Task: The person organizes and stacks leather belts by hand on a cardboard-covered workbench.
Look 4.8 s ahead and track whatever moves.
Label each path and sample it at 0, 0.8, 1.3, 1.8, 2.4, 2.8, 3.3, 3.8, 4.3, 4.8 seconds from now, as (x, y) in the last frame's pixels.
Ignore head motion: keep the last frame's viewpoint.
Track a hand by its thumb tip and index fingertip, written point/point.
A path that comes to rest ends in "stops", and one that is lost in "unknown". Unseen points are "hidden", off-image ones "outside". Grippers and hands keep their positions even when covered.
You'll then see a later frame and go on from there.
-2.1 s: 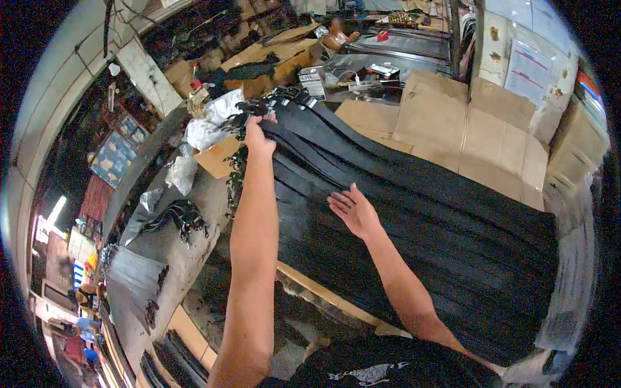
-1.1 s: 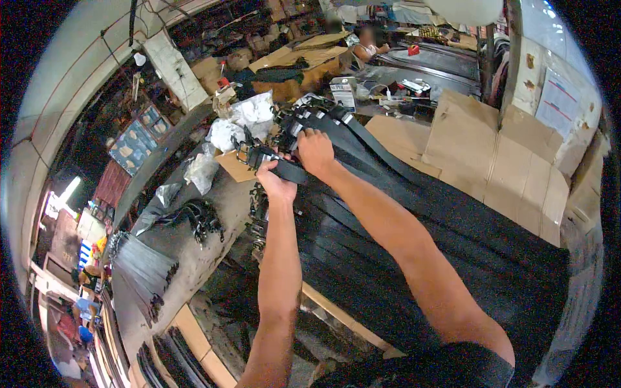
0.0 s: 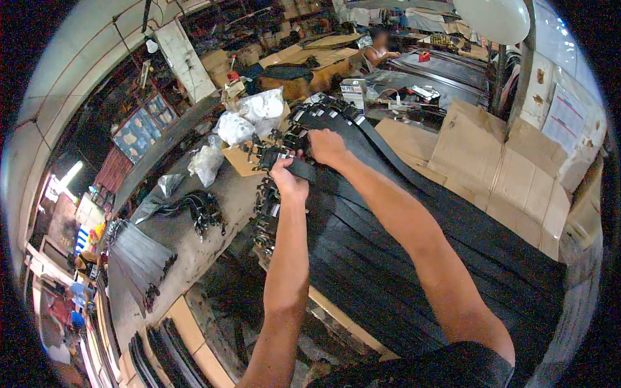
bundle of black leather belts with buckles: (378, 219) (391, 222) (410, 259) (422, 275) (156, 345) (105, 380) hidden outside outside outside
left hand: (288, 160)/(287, 151) (295, 160)/(299, 145) (272, 179)/(287, 180) (261, 167)/(270, 166) (28, 248)/(35, 236) unknown
right hand: (313, 147)/(314, 142) (314, 153)/(310, 141) (300, 221)/(304, 187) (341, 269)/(346, 266) (485, 346)/(476, 317) unknown

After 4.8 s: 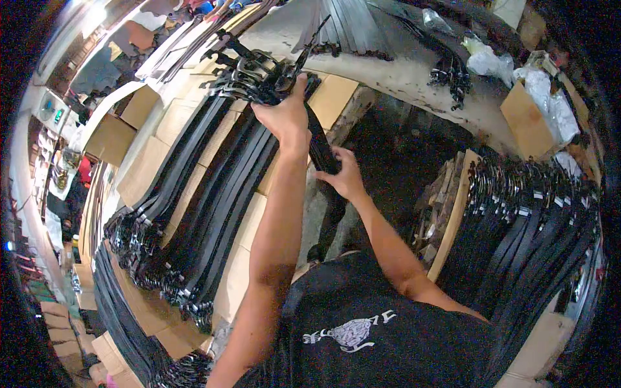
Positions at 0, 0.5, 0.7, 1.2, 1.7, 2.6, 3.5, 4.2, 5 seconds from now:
bundle of black leather belts with buckles: (320, 150) (327, 165) (300, 182) (255, 222) (175, 211) (231, 239) (239, 224) (208, 192) (226, 176)
left hand: (302, 77)/(278, 76) (317, 121)/(310, 128) (262, 137)/(263, 145) (137, 256)/(144, 249) (117, 275)/(123, 264) (114, 286)/(124, 285) (130, 307)/(133, 308) (146, 291)/(154, 281) (185, 302)/(178, 298)
right hand: (318, 167)/(335, 157) (359, 197)/(350, 192) (361, 185)/(357, 182) (371, 152)/(360, 154) (284, 119)/(302, 126) (358, 190)/(354, 193) (341, 153)/(337, 156) (314, 50)/(308, 55) (287, 74)/(294, 75)

